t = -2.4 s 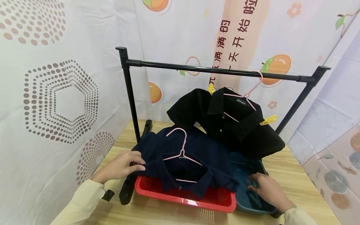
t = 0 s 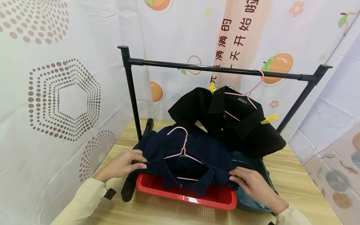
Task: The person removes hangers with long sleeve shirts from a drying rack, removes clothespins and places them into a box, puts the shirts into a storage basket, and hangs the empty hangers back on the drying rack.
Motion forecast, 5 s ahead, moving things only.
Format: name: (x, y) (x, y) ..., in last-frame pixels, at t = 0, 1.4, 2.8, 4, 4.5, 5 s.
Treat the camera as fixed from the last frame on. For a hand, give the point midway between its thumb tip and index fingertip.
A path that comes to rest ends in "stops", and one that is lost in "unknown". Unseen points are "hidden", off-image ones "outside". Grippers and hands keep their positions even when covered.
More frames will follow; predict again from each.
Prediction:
navy blue polo shirt: (184, 156) (191, 153) (191, 151) (190, 147) stops
pink wire hanger: (183, 159) (181, 151) (175, 145) stops
left hand: (144, 168) (165, 153) (153, 145) stops
right hand: (230, 181) (228, 169) (231, 158) (230, 152) (226, 148) (223, 152)

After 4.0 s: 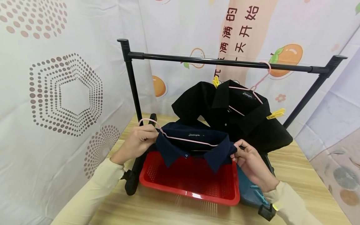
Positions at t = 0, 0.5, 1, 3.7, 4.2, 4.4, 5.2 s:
right hand: (234, 149) (229, 145) (227, 148) (223, 148) (232, 146) (231, 149) (220, 156)

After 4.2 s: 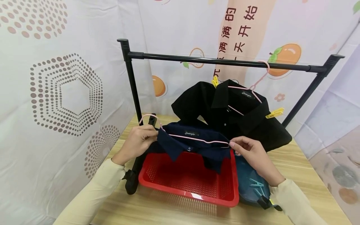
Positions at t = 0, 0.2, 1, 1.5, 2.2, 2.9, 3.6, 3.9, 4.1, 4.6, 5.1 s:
navy blue polo shirt: (192, 142) (193, 143) (191, 147) (192, 147) (190, 147) (189, 149) (188, 151) stops
pink wire hanger: (182, 138) (182, 139) (181, 143) (183, 144) (184, 141) (190, 140) (201, 141) (207, 142) (211, 143) (218, 144) (224, 142)
left hand: (157, 138) (157, 138) (159, 138) (163, 139) (163, 140) (158, 143) (155, 148) (155, 149) (155, 152) (154, 156) (153, 161)
right hand: (232, 145) (230, 148) (220, 154) (217, 154) (226, 152) (238, 152) (252, 155) (257, 156) (261, 157) (268, 159) (274, 156)

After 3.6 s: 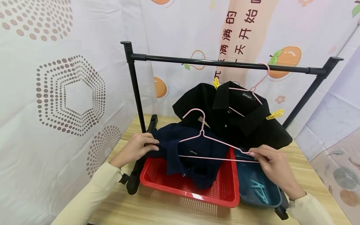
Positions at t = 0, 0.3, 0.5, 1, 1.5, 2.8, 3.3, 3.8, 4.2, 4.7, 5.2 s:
pink wire hanger: (202, 142) (207, 142) (212, 144) (219, 145) (225, 142) (229, 124) (221, 106) (210, 93) (202, 80) (193, 83) (183, 96)
left hand: (157, 149) (156, 149) (156, 152) (155, 156) (154, 161) (143, 163) (141, 175) stops
right hand: (253, 155) (257, 156) (261, 158) (268, 159) (274, 157) (278, 148) (270, 133) (257, 119) (249, 110) (237, 107) (227, 114)

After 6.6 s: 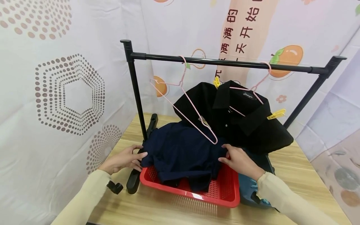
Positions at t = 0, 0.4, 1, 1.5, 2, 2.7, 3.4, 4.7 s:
navy blue polo shirt: (184, 154) (183, 153) (184, 152) (195, 159) (191, 164) (188, 157) (186, 152) (185, 152)
left hand: (142, 151) (147, 148) (156, 131) (172, 148) (165, 161) (151, 153) (152, 154) (151, 156)
right hand: (221, 153) (221, 146) (222, 139) (218, 126) (218, 166) (230, 158) (216, 136) (206, 134)

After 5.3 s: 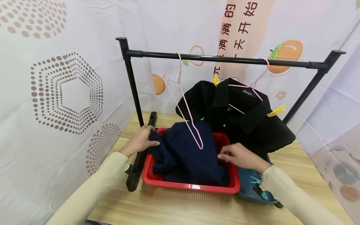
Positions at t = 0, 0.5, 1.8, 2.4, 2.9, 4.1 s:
left hand: (155, 139) (154, 141) (160, 168) (158, 135) (155, 132) (180, 163)
right hand: (218, 159) (205, 145) (220, 173) (205, 139) (181, 138) (217, 172)

